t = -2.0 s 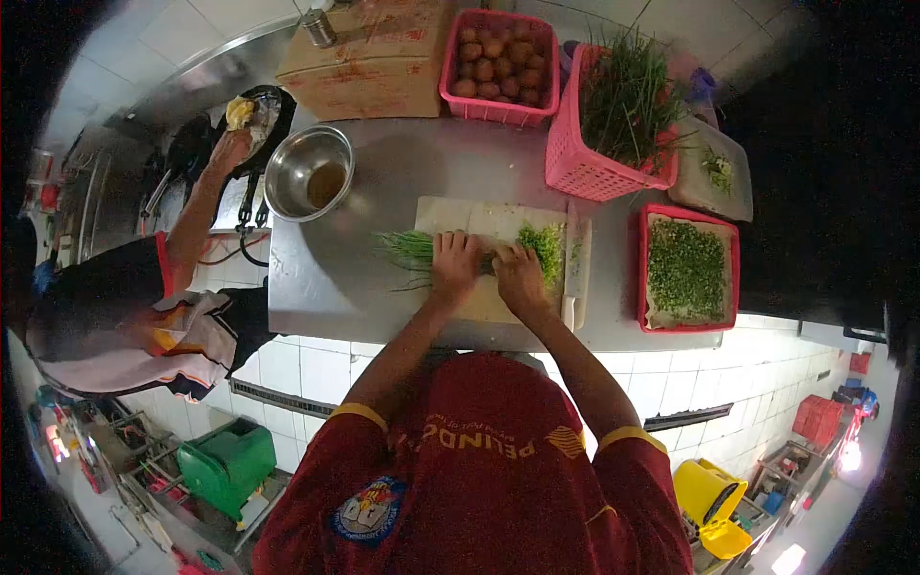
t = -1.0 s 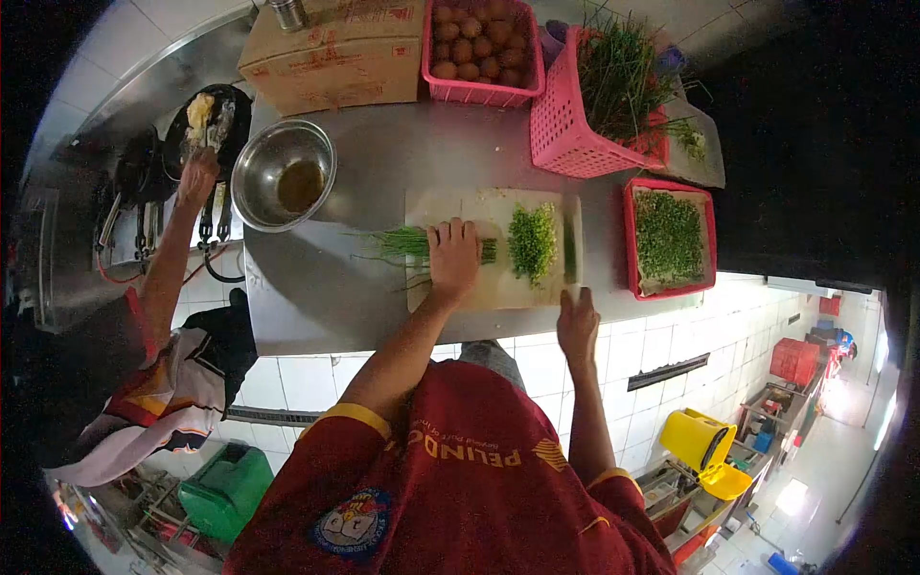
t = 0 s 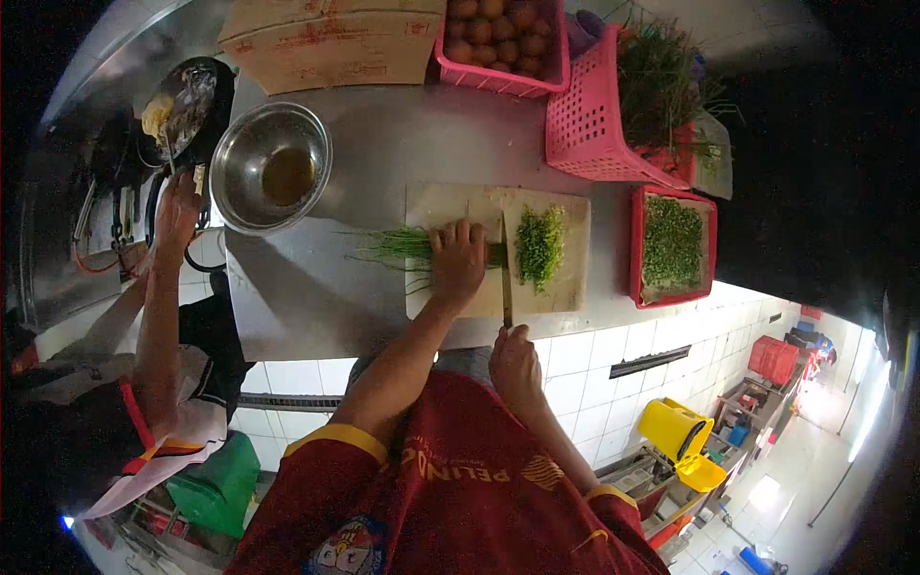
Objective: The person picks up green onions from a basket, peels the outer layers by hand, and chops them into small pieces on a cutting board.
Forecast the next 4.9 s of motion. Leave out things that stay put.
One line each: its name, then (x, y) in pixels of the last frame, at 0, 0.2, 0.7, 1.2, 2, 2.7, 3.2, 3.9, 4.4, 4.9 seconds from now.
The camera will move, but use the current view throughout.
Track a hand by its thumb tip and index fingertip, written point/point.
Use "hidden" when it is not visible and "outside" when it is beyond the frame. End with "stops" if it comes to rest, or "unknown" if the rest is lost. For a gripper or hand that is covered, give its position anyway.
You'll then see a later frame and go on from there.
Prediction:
white-handled kitchen knife: (506, 285) (504, 257) (505, 278) (507, 272) (501, 254) (501, 254) (498, 245) (499, 266) (497, 252) (495, 242)
right hand: (500, 334)/(511, 340) (494, 300)/(505, 307) (500, 325)/(511, 334) (503, 319)/(520, 317) (492, 299)/(504, 299) (496, 298)/(509, 302) (493, 292)/(508, 292) (497, 311)/(511, 315) (493, 294)/(506, 297) (491, 283)/(505, 286)

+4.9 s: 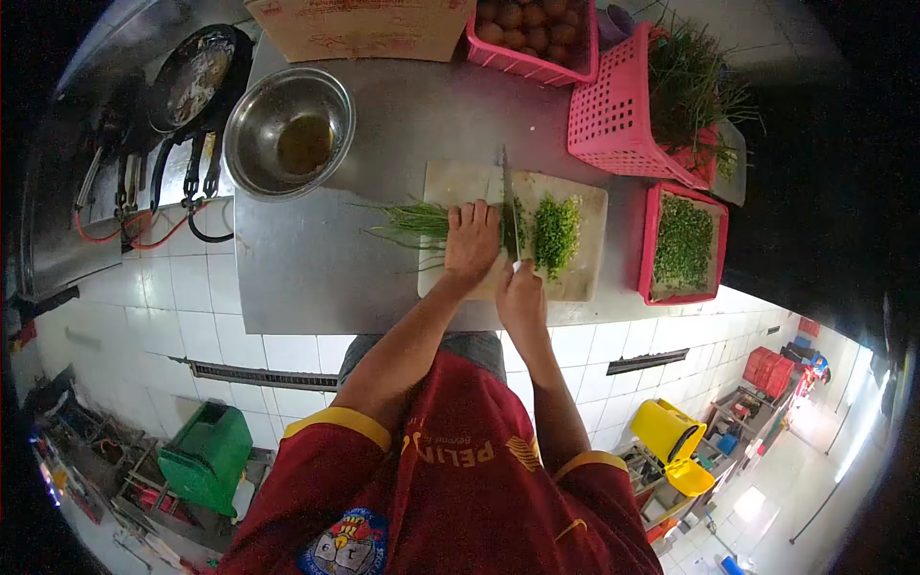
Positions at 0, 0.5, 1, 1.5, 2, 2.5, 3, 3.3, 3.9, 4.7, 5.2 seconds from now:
white-handled kitchen knife: (512, 224) (504, 225) (525, 238) (588, 257) (590, 247) (590, 247) (590, 247) (590, 247) (590, 247) (540, 253) (525, 258)
bunch of green onions: (440, 224) (438, 223) (442, 226) (448, 229) (449, 230) (448, 226) (459, 230) stops
right hand: (506, 265)/(519, 269) (490, 271)/(507, 271) (516, 282)/(528, 284) (583, 298)/(596, 294) (522, 263)/(528, 244) (505, 252)/(503, 242) (521, 250)/(520, 243) (522, 250)/(521, 241) (559, 257)/(569, 246) (535, 302)/(541, 307) (523, 300)/(535, 305)

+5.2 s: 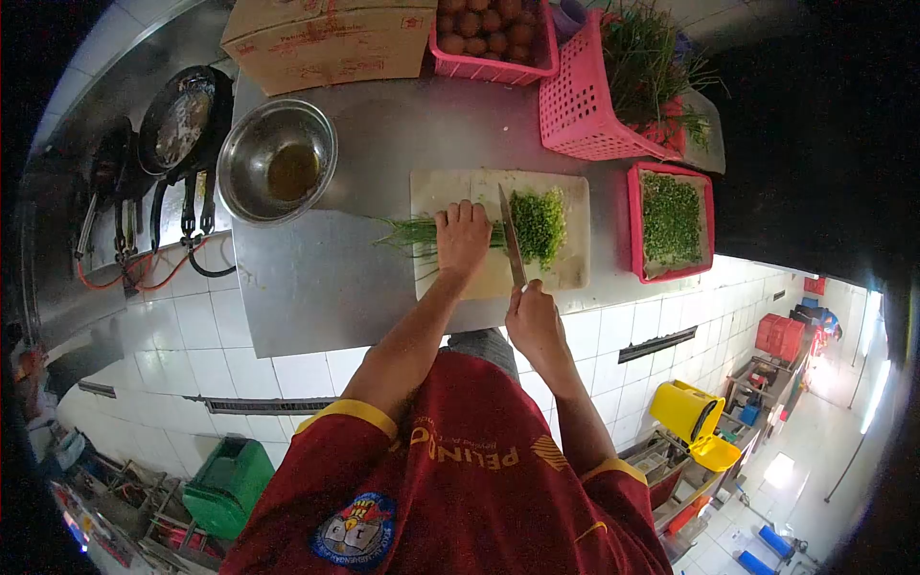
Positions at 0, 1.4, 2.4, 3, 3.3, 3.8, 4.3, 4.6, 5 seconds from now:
white-handled kitchen knife: (513, 252) (505, 244) (499, 233) (496, 244) (491, 230) (488, 247) (486, 251) (480, 229) (484, 228)
right hand: (516, 290)/(529, 294) (505, 288)/(519, 289) (498, 276)/(512, 276) (495, 285)/(510, 287) (484, 277)/(500, 272) (484, 294)/(495, 294) (486, 298)/(498, 303) (478, 272)/(497, 265) (486, 271)/(501, 268)

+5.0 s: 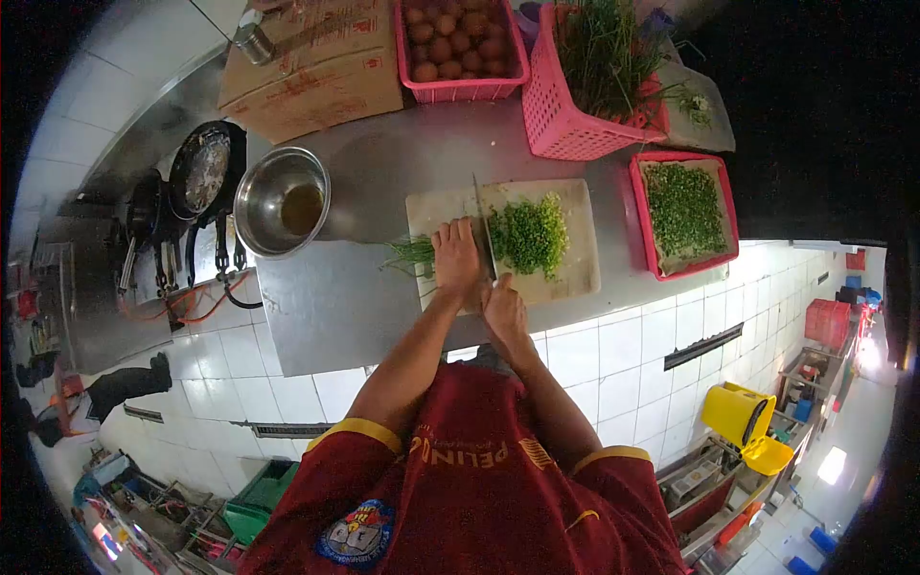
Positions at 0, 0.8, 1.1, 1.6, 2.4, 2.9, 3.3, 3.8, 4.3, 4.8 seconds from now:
white-handled kitchen knife: (486, 243) (576, 224) (576, 237) stops
left hand: (469, 238)/(466, 221) (468, 236)/(466, 224) (465, 238)/(465, 226) (471, 274)/(448, 224) (453, 265)/(462, 245) (458, 264)/(461, 250) (462, 236)/(455, 232) stops
right hand: (487, 284)/(504, 280) (576, 268)/(587, 254) (502, 259)/(500, 237) (484, 273)/(484, 234) (479, 258)/(475, 247) (479, 258)/(476, 250) (482, 256)/(478, 250) (492, 251)/(492, 248) (491, 259)/(494, 253) (482, 260)/(477, 248)

